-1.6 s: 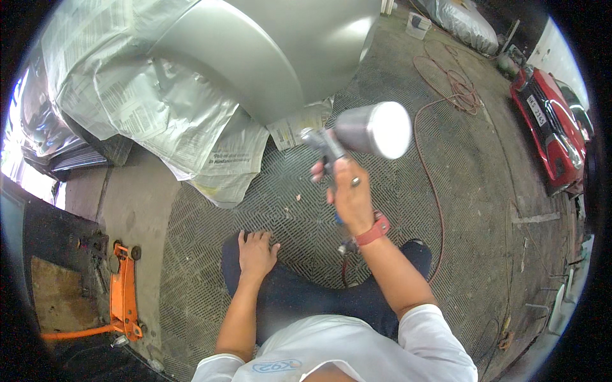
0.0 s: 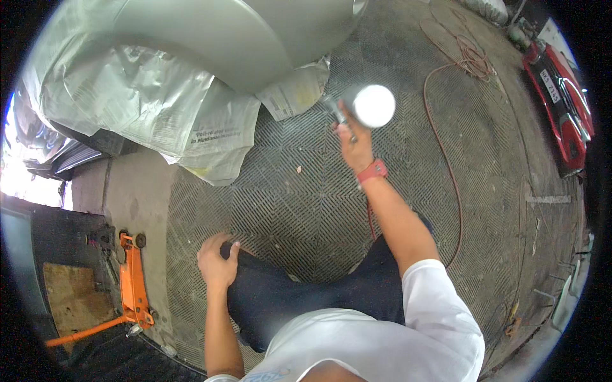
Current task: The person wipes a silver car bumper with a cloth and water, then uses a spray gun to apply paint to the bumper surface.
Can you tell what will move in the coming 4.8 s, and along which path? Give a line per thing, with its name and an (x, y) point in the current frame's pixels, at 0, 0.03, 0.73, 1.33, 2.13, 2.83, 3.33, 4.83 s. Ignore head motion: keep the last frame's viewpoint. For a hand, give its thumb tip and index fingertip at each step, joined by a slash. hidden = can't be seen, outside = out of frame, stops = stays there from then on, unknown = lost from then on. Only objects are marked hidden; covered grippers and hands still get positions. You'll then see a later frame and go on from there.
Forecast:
metal spray gun with paint cup: (352, 111) (360, 105) (344, 99) (263, 144) (164, 106) (333, 137) (216, 22) hidden
red air hose: (371, 222) (373, 220) (347, 225) (259, 265) (186, 274) (227, 245) (422, 155) (532, 132)
left hand: (237, 245)/(228, 238) (236, 246)/(227, 239) (232, 251)/(224, 246) (233, 237)/(227, 234) (222, 245)/(217, 240) (224, 253)/(218, 248) (238, 297)/(239, 282) (533, 190)/(504, 202)
right hand: (339, 125)/(340, 105) (348, 117)/(350, 98) (330, 111)/(334, 93) (245, 154)/(259, 132) (149, 125)/(148, 114) (329, 133)/(313, 129) (184, 36)/(180, 72) unknown

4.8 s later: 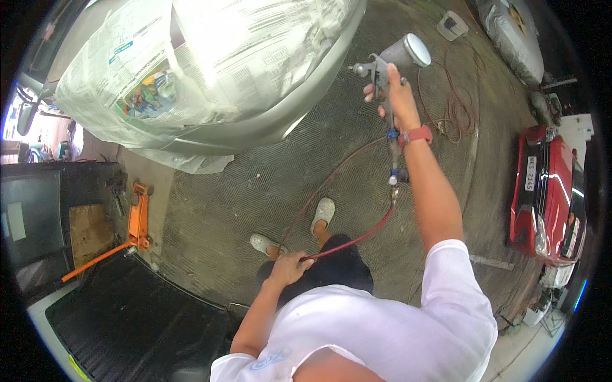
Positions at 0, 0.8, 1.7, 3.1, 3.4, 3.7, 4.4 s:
metal spray gun with paint cup: (386, 69) (367, 109) (394, 91) (368, 111) (389, 97) (345, 137) (365, 113)
red air hose: (356, 240) (357, 246) (390, 221) (381, 231) (370, 222) (371, 243) (370, 226)
left hand: (312, 263)/(305, 257) (318, 270)/(312, 269) (365, 252)/(359, 255) (360, 262)/(354, 265) (355, 256)/(349, 259) (355, 273)/(349, 277) (357, 258)/(354, 262)
right hand: (391, 64)/(371, 73) (361, 119)/(348, 114) (396, 96)/(381, 103) (369, 119)/(358, 126) (382, 100)/(373, 104) (344, 148)/(335, 148) (359, 119)/(353, 120)

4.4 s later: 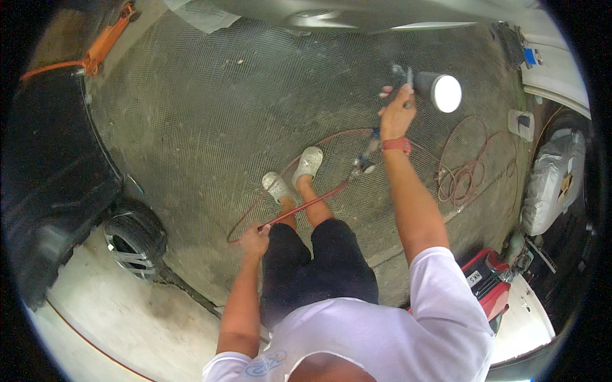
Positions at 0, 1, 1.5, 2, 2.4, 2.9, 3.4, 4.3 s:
metal spray gun with paint cup: (417, 87) (390, 82) (252, 50) (365, 79) (400, 92) (509, 85) (531, 56) (523, 68)
red air hose: (308, 203) (291, 163) (256, 154) (294, 182) (278, 199) (327, 202) (397, 195) (412, 158)
left hand: (268, 226)/(262, 226) (271, 205)/(265, 196) (255, 197)/(245, 191) (259, 220)/(255, 218) (230, 228)/(225, 227) (272, 233)/(262, 230) (348, 219)/(336, 217) (371, 211)/(359, 221)
right hand: (405, 85)/(395, 81) (376, 77)/(372, 76) (235, 61)/(241, 47) (353, 79)/(347, 78) (388, 95)/(374, 90) (504, 95)/(498, 72) (535, 65)/(513, 50) (522, 75)/(514, 63)

